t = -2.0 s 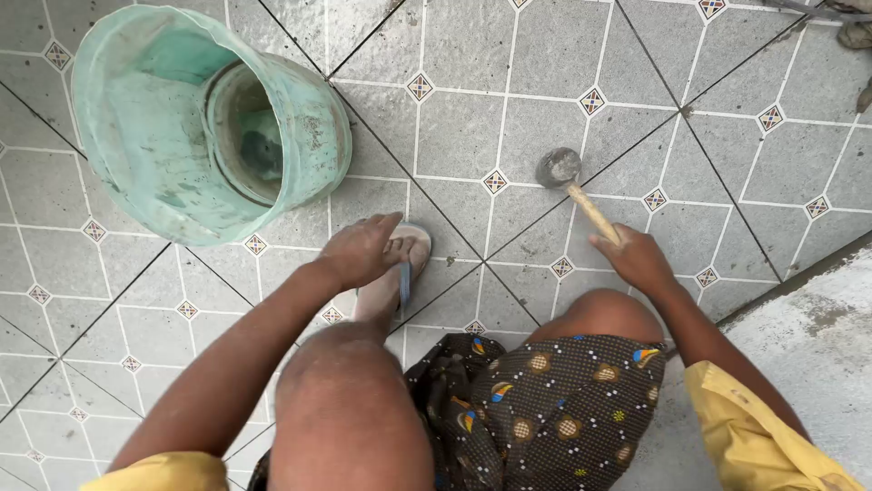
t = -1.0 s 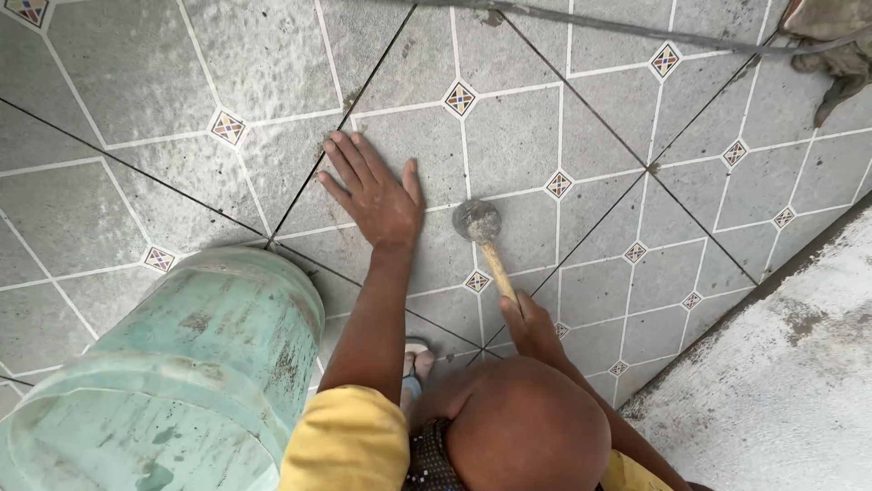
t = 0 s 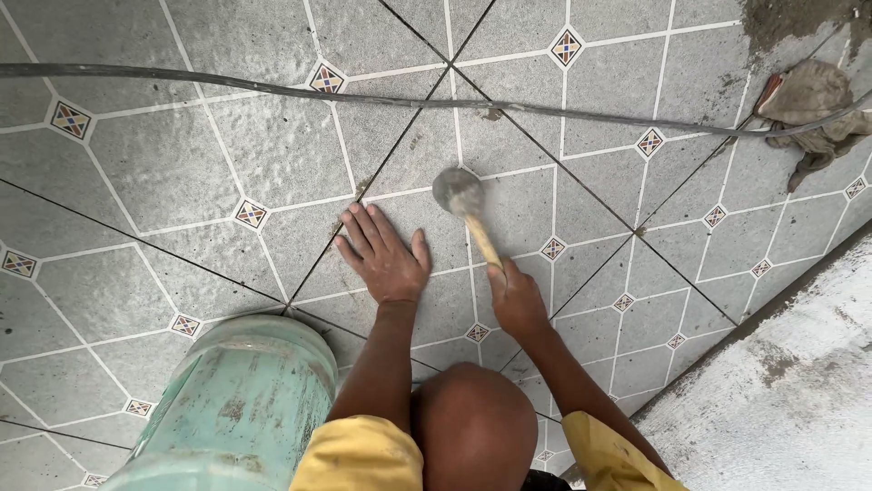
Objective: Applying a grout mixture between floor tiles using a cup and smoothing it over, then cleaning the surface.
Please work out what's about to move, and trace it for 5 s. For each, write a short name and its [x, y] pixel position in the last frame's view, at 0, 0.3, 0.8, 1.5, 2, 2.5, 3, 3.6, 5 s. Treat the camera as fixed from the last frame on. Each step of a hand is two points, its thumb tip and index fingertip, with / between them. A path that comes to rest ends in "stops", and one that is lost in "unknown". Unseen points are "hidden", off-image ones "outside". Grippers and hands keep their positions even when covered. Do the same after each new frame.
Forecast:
rubber mallet with wooden handle: [473, 224] [479, 210] [497, 280] [481, 282] [482, 306] [470, 267] [477, 254] [525, 285] [479, 345]
left hand: [416, 232]/[366, 207] [416, 233]/[367, 212] [416, 231]/[363, 208] [418, 222]/[364, 198] [414, 230]/[360, 206] [373, 268]/[331, 248] [366, 272]/[330, 251] [481, 389]/[505, 323] [456, 369]/[465, 303]
right hand: [491, 268]/[497, 264] [501, 262]/[500, 271] [516, 313]/[520, 301] [516, 323]/[518, 328] [506, 345]/[509, 337] [487, 322]/[494, 327] [506, 315]/[509, 317] [564, 358]/[563, 365] [521, 403]/[528, 401]

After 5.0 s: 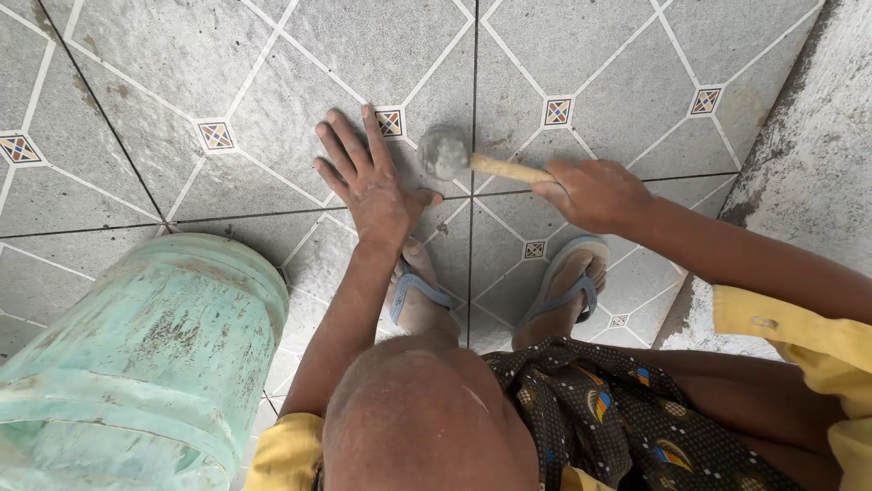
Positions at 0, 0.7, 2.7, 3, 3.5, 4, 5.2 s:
rubber mallet with wooden handle: [480, 162] [483, 246] [768, 22] stops
grout-covered plastic cup: hidden hidden [532, 47] [557, 174] [573, 154] [572, 134] [580, 118]
left hand: [436, 202]/[361, 111] [405, 203]/[298, 133] [353, 232]/[324, 207] [350, 234]/[320, 210] [447, 221]/[452, 206] [463, 227]/[466, 203] [389, 34]/[375, 49]
right hand: [535, 192]/[554, 186] [539, 251]/[550, 233] [669, 125]/[699, 75] [675, 196]/[673, 165] [656, 185]/[666, 157] [652, 161]/[640, 137] [638, 147]/[627, 123]

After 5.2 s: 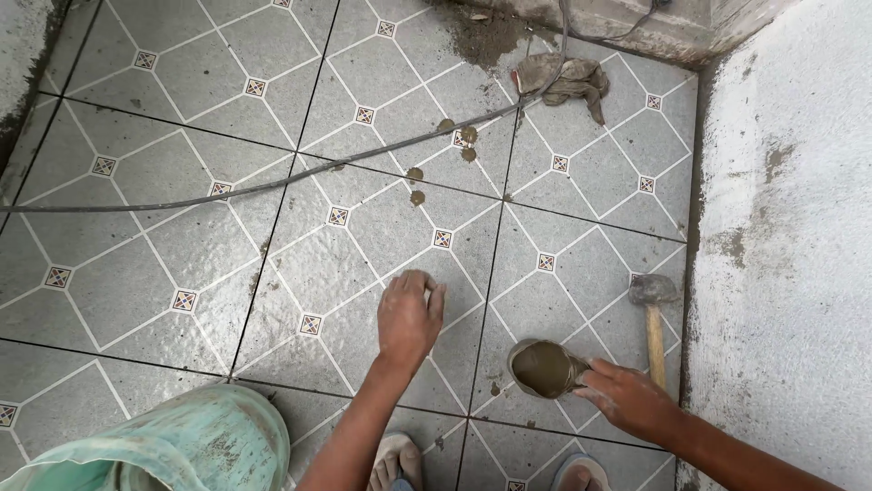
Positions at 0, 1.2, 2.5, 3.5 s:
left hand: [442, 291]/[431, 296] [379, 269]/[373, 260] [346, 232]/[320, 219] [365, 408]/[355, 379]
right hand: [588, 402]/[578, 384] [586, 258]/[587, 238] [361, 249]/[351, 216] [559, 280]/[562, 252]

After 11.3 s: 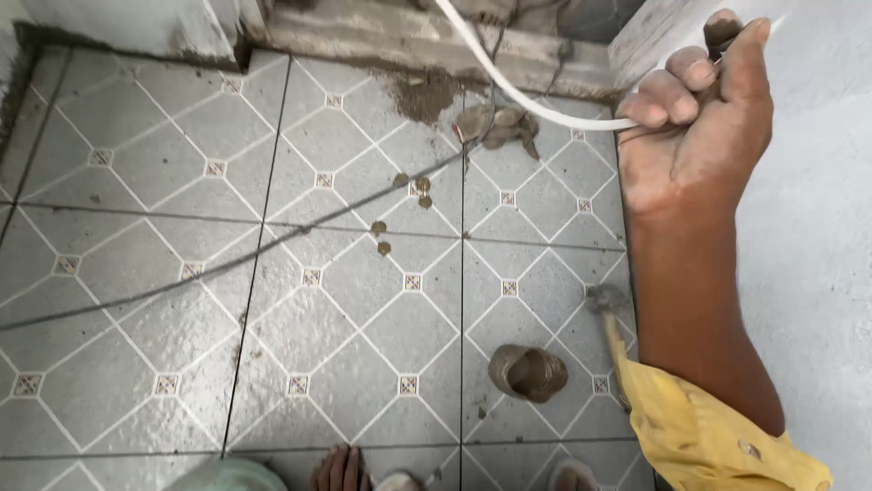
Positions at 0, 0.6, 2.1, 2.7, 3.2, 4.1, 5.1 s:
grout-covered plastic cup: [529, 372] [529, 372] [529, 372] [539, 375] [483, 360] [335, 367] [335, 360]
long white plastic strip: [525, 102] [440, 352] [461, 364] [515, 335] [487, 351] [452, 371] [416, 363]
left hand: [365, 470]/[353, 449] [394, 426]/[392, 402] [429, 418]/[428, 421] [546, 380]/[511, 352] [448, 352]/[454, 343] [304, 366]/[314, 361] [318, 442]/[299, 430]
right hand: [773, 30]/[725, 33] [401, 471]/[406, 467] [441, 423]/[444, 423] [535, 327]/[547, 326] [555, 332]/[552, 329] [470, 432]/[471, 432] [497, 354]/[486, 354]

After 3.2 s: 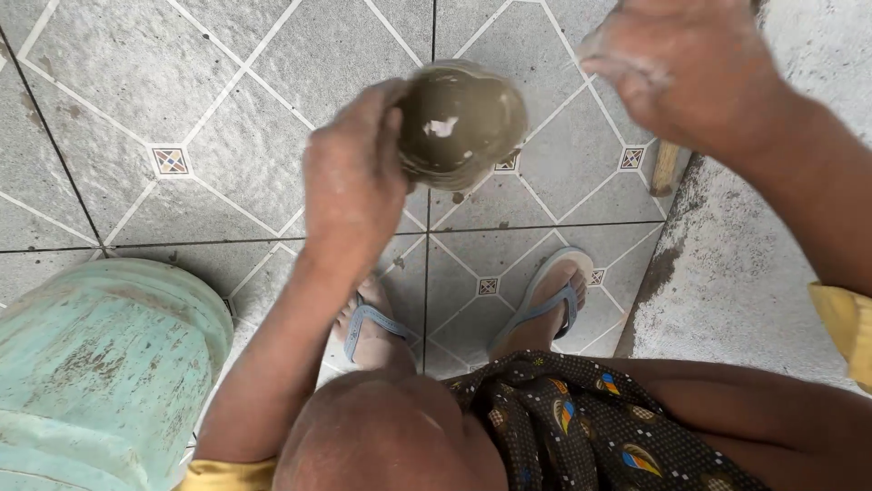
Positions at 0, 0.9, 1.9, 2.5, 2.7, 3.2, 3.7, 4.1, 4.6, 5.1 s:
grout-covered plastic cup: [456, 125] [181, 134] [174, 120] [174, 120] [174, 120] [174, 120] [174, 120] [174, 120] [190, 98] [336, 108]
long white plastic strip: [448, 125] [394, 148] [319, 132] [268, 122] [254, 129] [281, 127] [593, 18] outside stops
left hand: [394, 108]/[407, 88] [127, 130]/[150, 120] [202, 245]/[174, 224] [294, 291]/[275, 277] stops
right hand: [605, 68]/[600, 63] [442, 214]/[442, 214] [491, 107]/[472, 106] [342, 223]/[343, 216] [337, 222]/[338, 217] [361, 230]/[356, 222] [574, 142]/[579, 130] [493, 90]/[468, 42] [274, 125]/[243, 89] [422, 134]/[422, 103]

